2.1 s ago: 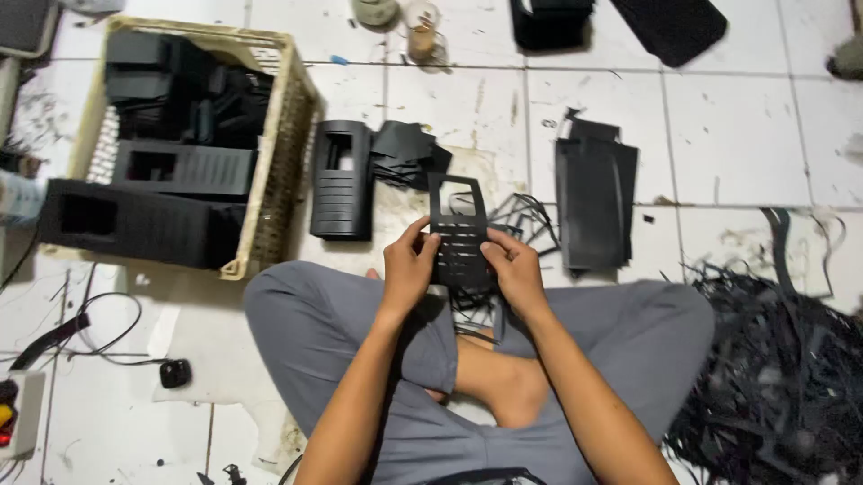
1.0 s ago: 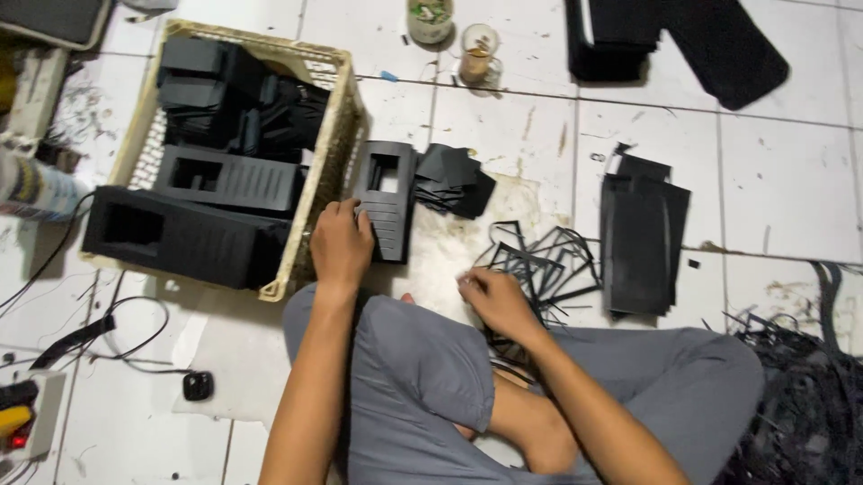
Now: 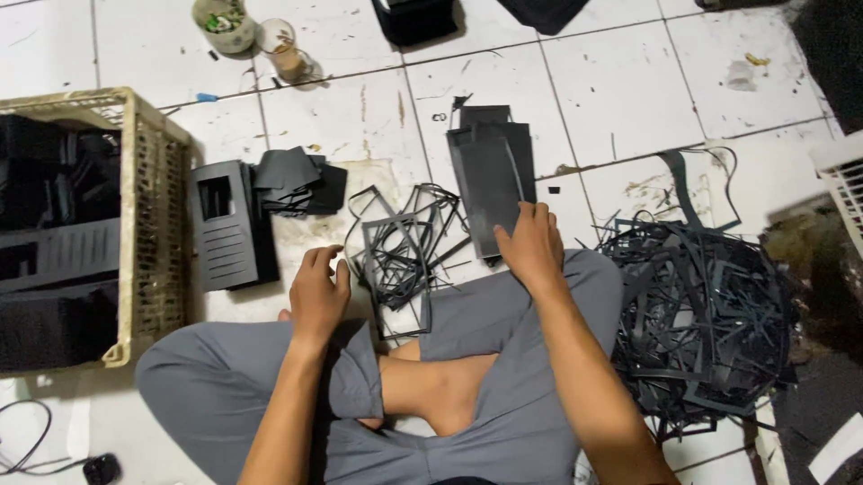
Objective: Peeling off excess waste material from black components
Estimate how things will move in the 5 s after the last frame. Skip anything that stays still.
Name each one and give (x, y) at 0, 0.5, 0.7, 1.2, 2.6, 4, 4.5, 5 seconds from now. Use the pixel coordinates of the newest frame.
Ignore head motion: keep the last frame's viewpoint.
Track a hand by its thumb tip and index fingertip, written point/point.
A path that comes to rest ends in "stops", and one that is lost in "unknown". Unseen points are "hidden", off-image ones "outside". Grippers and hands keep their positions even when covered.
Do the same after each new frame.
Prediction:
black slotted die-cut panel: (491, 197) (494, 195) (481, 198) (379, 301) (378, 286) (385, 292) (373, 308) (375, 308)
left hand: (342, 264)/(343, 251) (349, 265)/(354, 254) (348, 266)/(354, 256) (374, 276)/(380, 262) (358, 258)/(363, 273) (384, 274)/(388, 262) (355, 250)/(363, 264) (347, 245)/(351, 250)
right hand: (496, 232)/(516, 212) (514, 236)/(526, 212) (487, 233)/(489, 215) (405, 275)/(393, 266) (415, 251)/(404, 249) (395, 255)/(395, 260) (381, 280)/(387, 289) (377, 277)/(374, 282)

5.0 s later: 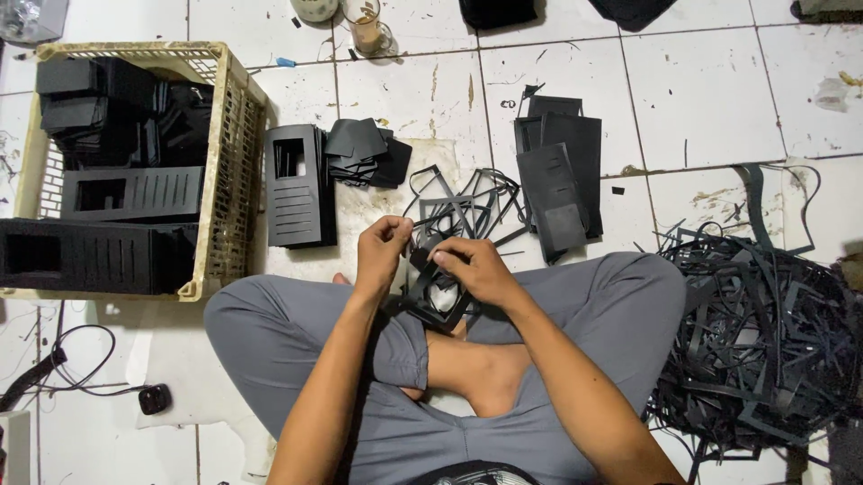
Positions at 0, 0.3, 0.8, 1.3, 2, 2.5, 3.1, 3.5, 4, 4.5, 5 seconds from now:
black slotted die-cut panel: (434, 286) (447, 270) (430, 244) (404, 235) (381, 221) (377, 222) (388, 224) (382, 221) (376, 224) (436, 237) (453, 248)
small black square cutout: hidden hidden hidden hidden hidden hidden (458, 276) (457, 230) (369, 144) (358, 137) (358, 137)
left hand: (409, 223)/(412, 228) (437, 243)/(438, 224) (417, 219)/(422, 223) (406, 221)/(394, 216) (359, 203)/(353, 192) (350, 208)/(353, 198) (371, 202)/(374, 190) (373, 212)/(371, 191) (365, 213)/(362, 209) (432, 230)/(428, 223) (448, 242)/(445, 240)
right hand: (438, 257)/(434, 261) (471, 238)/(463, 237) (476, 225)/(455, 216) (433, 265)/(425, 265) (487, 258)/(487, 248) (449, 261)/(451, 245) (469, 263)/(449, 254) (467, 228)/(459, 204) (371, 144)/(352, 132) (444, 236)/(444, 229) (467, 238)/(465, 240)

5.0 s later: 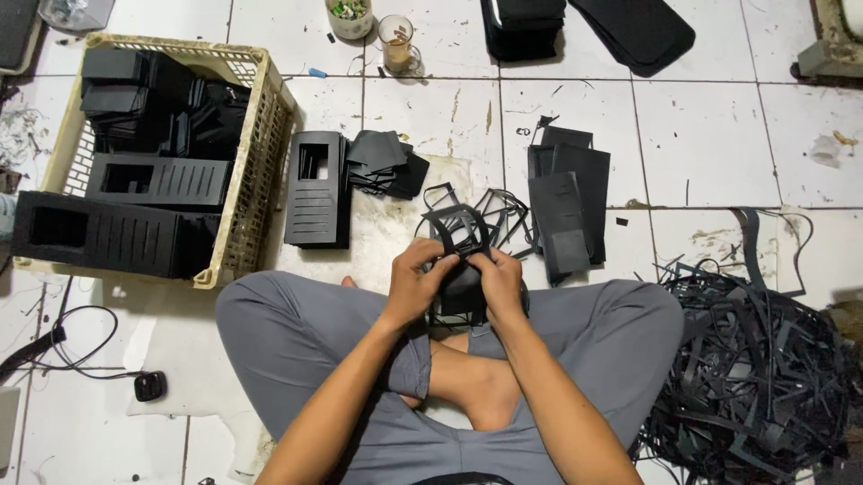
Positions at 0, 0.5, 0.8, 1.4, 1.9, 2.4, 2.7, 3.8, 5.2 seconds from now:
left hand: (457, 258)/(454, 256) (441, 249)/(439, 249) (444, 252)/(442, 254) (446, 261)/(441, 268) (443, 252)/(442, 259) (442, 250)/(440, 245) (441, 250)/(438, 246) (447, 250)/(446, 248) (449, 257)/(444, 258)
right hand: (474, 257)/(471, 258) (467, 253)/(467, 250) (467, 256)/(467, 247) (456, 268)/(463, 265) (461, 257)/(462, 256) (462, 256)/(462, 253) (458, 265)/(463, 263) (463, 257)/(465, 263) (457, 262)/(459, 264)

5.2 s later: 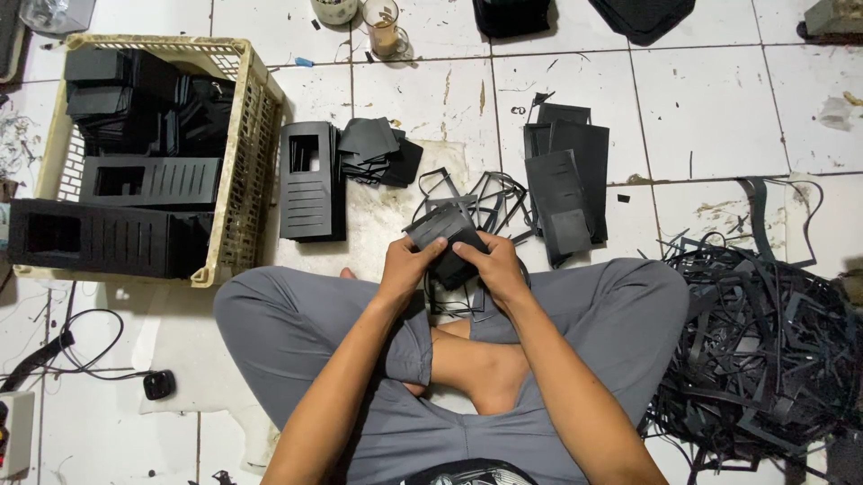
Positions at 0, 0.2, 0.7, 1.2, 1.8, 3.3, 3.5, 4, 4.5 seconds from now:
left hand: (445, 242)/(441, 243) (447, 242)/(443, 244) (432, 230)/(432, 235) (451, 244)/(446, 251) (450, 250)/(435, 260) (442, 241)/(437, 221) (444, 242)/(437, 211) (430, 231)/(429, 225) (448, 240)/(433, 207)
right hand: (453, 246)/(455, 248) (453, 249)/(456, 252) (458, 246)/(457, 249) (457, 247)/(455, 247) (458, 237)/(459, 211) (452, 230)/(454, 215) (452, 232)/(454, 229) (468, 256)/(473, 264) (456, 236)/(454, 227)

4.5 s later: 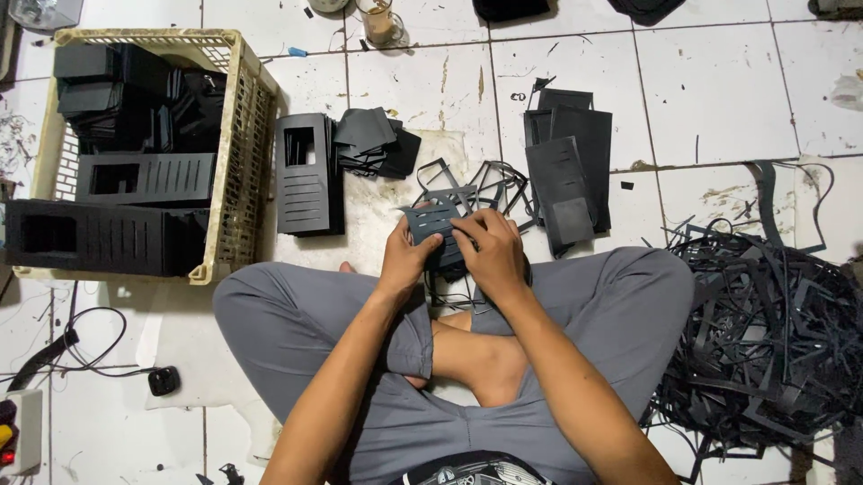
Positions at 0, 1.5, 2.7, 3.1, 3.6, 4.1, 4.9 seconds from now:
black slotted die-cut panel: (436, 232) (437, 223) (436, 216) (440, 219) (450, 219) (437, 211) (452, 223)
left hand: (446, 237)/(431, 203) (443, 231)/(428, 208) (435, 230)/(429, 219) (436, 225)/(434, 213) (430, 225)/(435, 232) (439, 233)/(442, 232) (436, 227)/(445, 234)
right hand: (455, 233)/(453, 224) (469, 243)/(471, 247) (427, 282)/(430, 283) (462, 229)/(473, 208) (477, 225)/(477, 212) (453, 236)/(456, 234) (464, 233)/(470, 208)

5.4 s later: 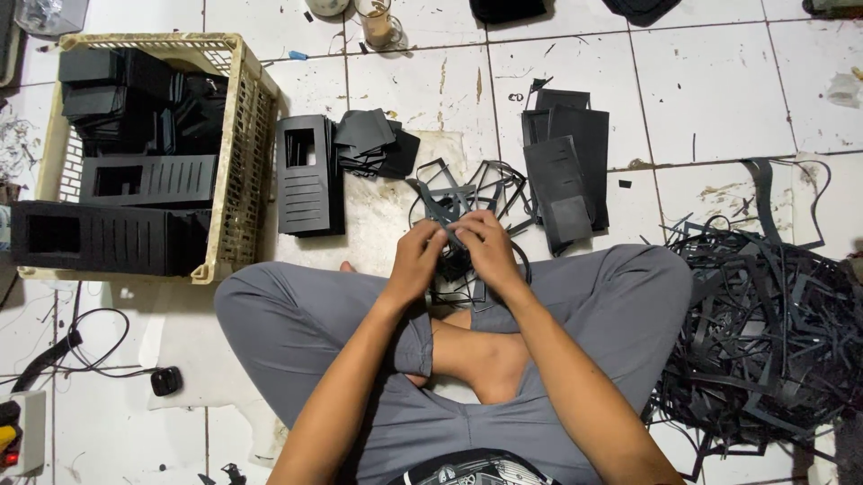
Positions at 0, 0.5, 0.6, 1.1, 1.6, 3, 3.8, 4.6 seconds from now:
black slotted die-cut panel: (448, 220) (460, 227) (458, 227) (441, 228) (381, 246) (307, 176) stops
black rectangular die-cut sheet: (557, 190) (557, 190) (557, 190) (557, 190) (557, 190) (557, 190) (557, 190) (497, 203)
left hand: (442, 230)/(447, 243) (438, 239)/(432, 249) (431, 241)/(431, 244) (417, 219)/(419, 203) (359, 248)/(347, 216) (287, 207)/(274, 197) (545, 234)/(534, 229) (489, 208)/(495, 212)
right hand: (456, 233)/(448, 226) (478, 216)/(471, 210) (490, 213)/(481, 207) (458, 247)/(457, 215) (405, 251)/(411, 220) (368, 245)/(364, 227) (572, 227)/(596, 205) (594, 194)/(599, 170)

